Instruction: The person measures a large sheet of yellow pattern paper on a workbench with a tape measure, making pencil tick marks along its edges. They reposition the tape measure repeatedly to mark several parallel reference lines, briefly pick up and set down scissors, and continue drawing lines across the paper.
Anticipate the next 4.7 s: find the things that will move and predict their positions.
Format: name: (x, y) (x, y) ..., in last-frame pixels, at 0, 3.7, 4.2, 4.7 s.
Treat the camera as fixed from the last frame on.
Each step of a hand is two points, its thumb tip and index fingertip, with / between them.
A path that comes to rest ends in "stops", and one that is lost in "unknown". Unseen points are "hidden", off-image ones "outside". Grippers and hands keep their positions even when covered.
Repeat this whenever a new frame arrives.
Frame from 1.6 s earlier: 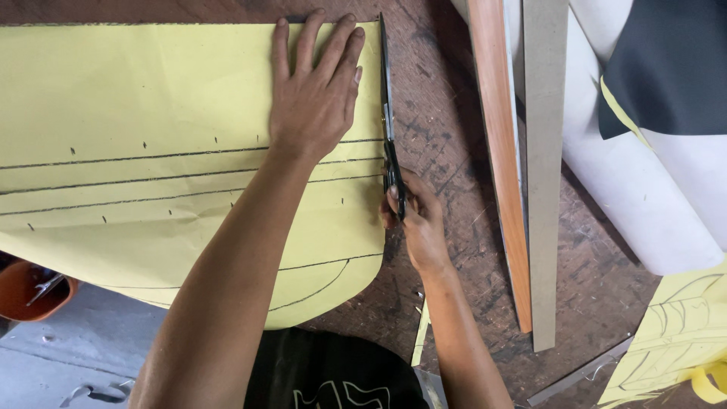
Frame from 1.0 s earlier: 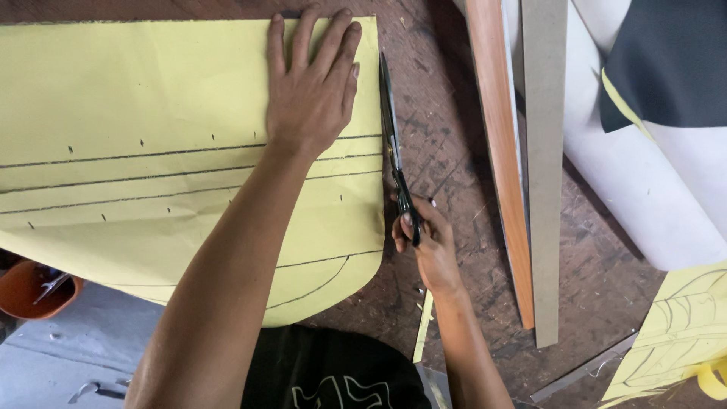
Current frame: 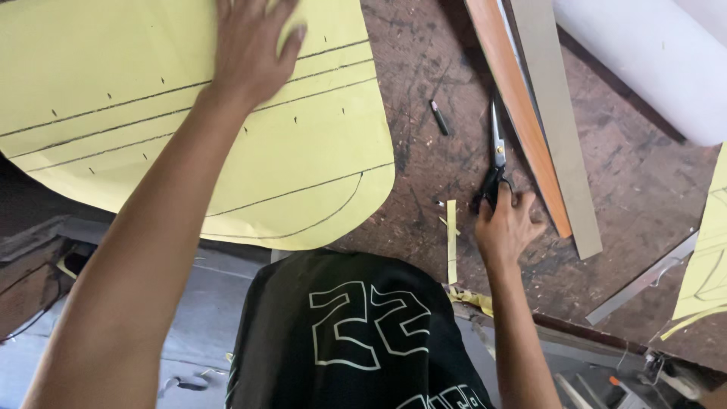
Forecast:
large yellow pattern paper: (199, 102) hidden hidden (201, 131)
short black pencil: (438, 117) (355, 123) (342, 181) (343, 178)
right hand: (484, 205)/(504, 185) (358, 125)/(356, 116) (340, 180)/(340, 175) (341, 174)/(341, 171)

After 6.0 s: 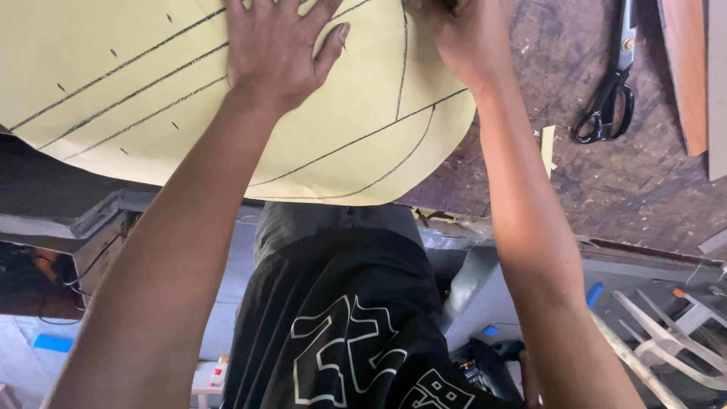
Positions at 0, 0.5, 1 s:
left hand: (336, 28)/outside (340, 29)/(325, 15) (335, 29)/(324, 7)

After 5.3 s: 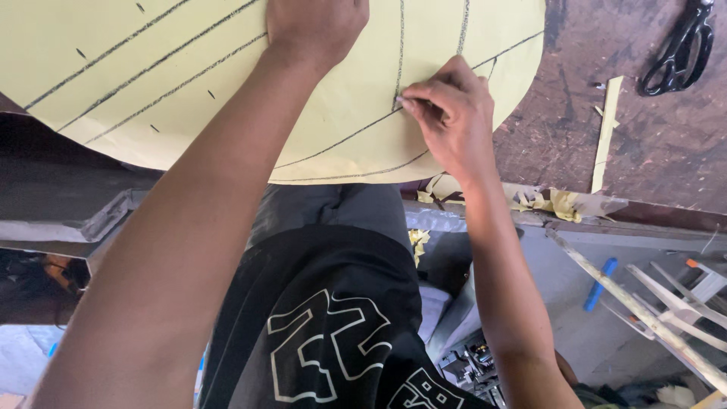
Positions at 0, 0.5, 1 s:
large yellow pattern paper: (250, 62) (244, 34) (243, 26)
short black pencil: (409, 101) outside outside
left hand: outside/(339, 9) outside outside
right hand: (401, 97)/(405, 91) outside outside

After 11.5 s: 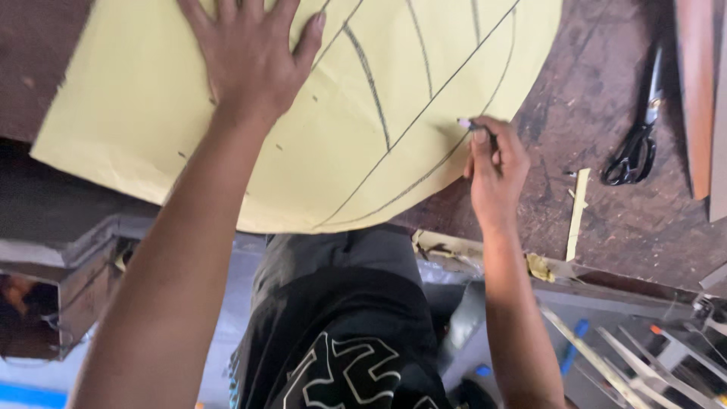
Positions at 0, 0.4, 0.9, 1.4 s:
large yellow pattern paper: (312, 91) (319, 57) (310, 15) (316, 25)
short black pencil: (475, 126) (482, 120) (475, 62) (483, 17)
left hand: (313, 17)/outside (300, 15)/outside (306, 29)/outside (316, 51)/outside
right hand: (474, 131)/(469, 123) (480, 135)/(462, 115) (428, 91)/(458, 46) (484, 25)/outside

